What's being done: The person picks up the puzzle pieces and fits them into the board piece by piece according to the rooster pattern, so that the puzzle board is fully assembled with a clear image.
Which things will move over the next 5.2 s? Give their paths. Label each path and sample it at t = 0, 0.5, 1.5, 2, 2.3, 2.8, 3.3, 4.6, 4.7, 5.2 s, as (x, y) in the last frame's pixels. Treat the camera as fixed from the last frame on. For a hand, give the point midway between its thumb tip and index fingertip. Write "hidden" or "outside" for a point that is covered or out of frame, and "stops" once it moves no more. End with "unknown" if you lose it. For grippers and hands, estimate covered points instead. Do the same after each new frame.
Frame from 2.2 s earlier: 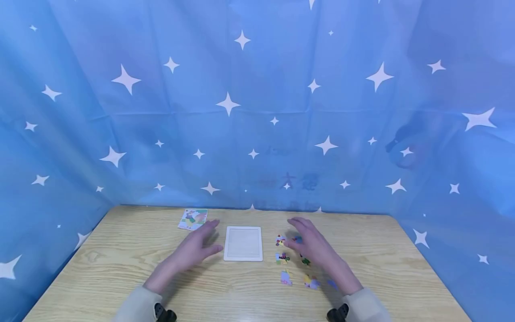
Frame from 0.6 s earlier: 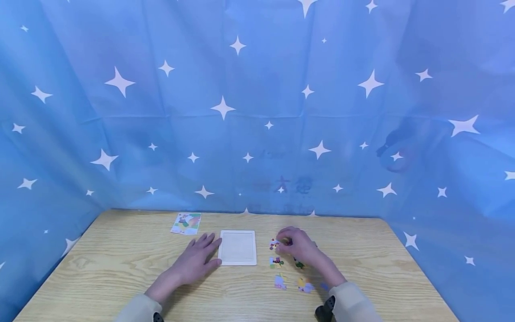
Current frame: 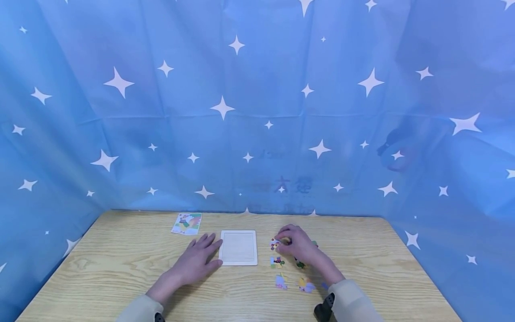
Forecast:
white and red puzzle piece: (274, 244) (274, 244) (272, 244) (272, 236) (259, 233) (241, 233) (231, 235) stops
right hand: (281, 244) (281, 246) (281, 243) (281, 234) (268, 231) (248, 231) (238, 232) (237, 234) stops

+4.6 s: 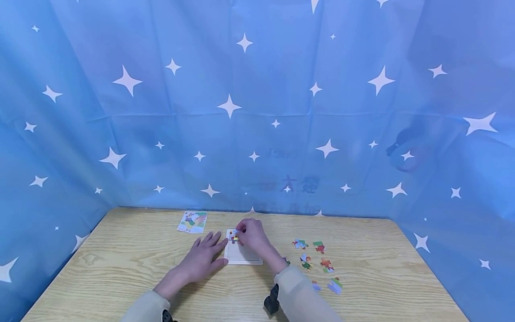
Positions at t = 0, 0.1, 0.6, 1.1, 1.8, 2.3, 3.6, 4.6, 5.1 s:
light blue puzzle piece: (300, 244) (300, 244) (300, 244) (300, 244) (300, 244) (300, 244) (300, 243) (271, 235) (252, 235)
right hand: (243, 233) (243, 233) (241, 236) (241, 237) (281, 231) (308, 240) (308, 244) (279, 233) (262, 233)

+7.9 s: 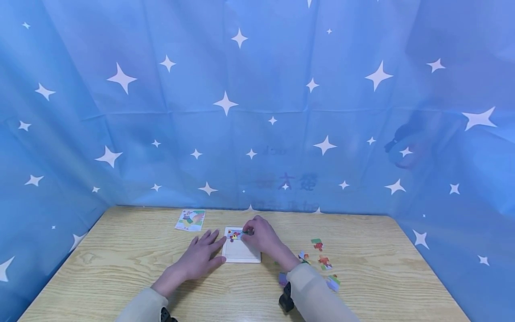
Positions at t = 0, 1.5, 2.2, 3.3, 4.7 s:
green and red puzzle piece: (317, 244) (317, 244) (317, 244) (317, 243) (288, 239)
right hand: (248, 235) (250, 232) (305, 231) (324, 243) (294, 236)

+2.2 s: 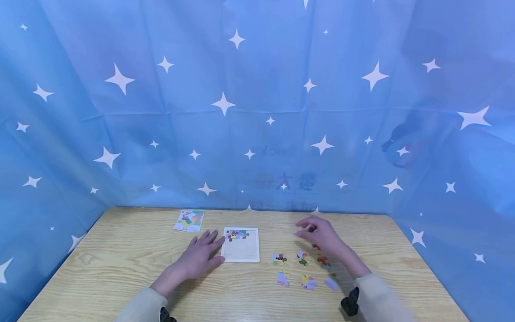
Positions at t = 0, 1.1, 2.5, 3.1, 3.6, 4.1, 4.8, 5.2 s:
green and red puzzle piece: (315, 246) (315, 242) (287, 239) (259, 235) (250, 234) stops
right hand: (303, 230) (322, 243) (293, 235) (265, 233) (258, 232) stops

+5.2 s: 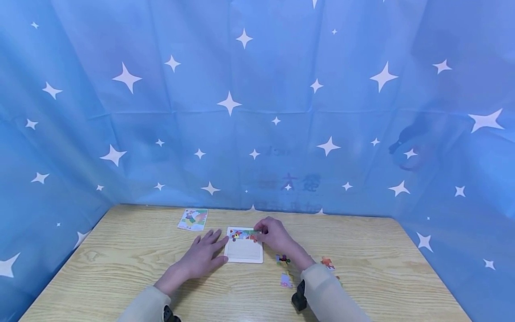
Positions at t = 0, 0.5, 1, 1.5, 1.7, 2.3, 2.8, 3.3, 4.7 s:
blue, green and dark red puzzle piece: (282, 259) (282, 259) (282, 259) (282, 259) (282, 259) (282, 259) (281, 260) (282, 259) (239, 242)
right hand: (261, 235) (260, 234) (259, 234) (281, 239) (289, 244) (291, 261) (290, 262) (291, 262) (248, 241)

